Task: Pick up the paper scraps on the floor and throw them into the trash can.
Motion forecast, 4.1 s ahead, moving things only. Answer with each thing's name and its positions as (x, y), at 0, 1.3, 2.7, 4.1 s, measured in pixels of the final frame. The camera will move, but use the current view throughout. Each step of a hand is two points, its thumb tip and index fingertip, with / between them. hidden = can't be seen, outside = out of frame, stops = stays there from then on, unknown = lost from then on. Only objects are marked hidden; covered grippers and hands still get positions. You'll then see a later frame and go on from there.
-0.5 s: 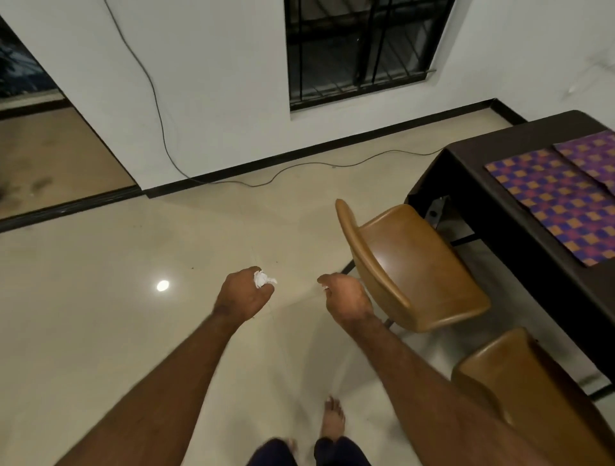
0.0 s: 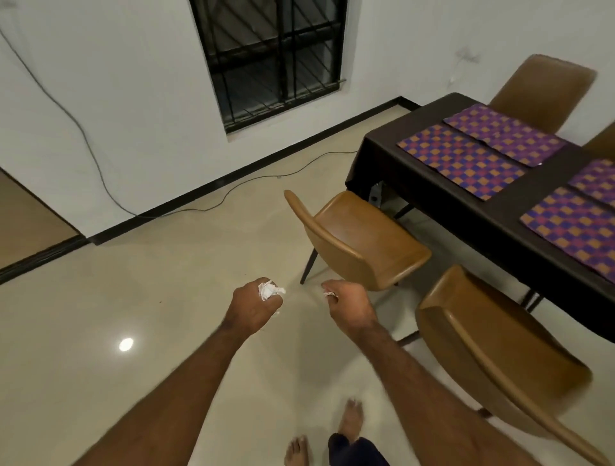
crumpled white paper wad: (270, 290) outside outside outside
small white paper scrap: (330, 295) outside outside outside
left hand: (278, 298)/(276, 300) outside outside outside
right hand: (330, 294)/(323, 284) outside outside outside

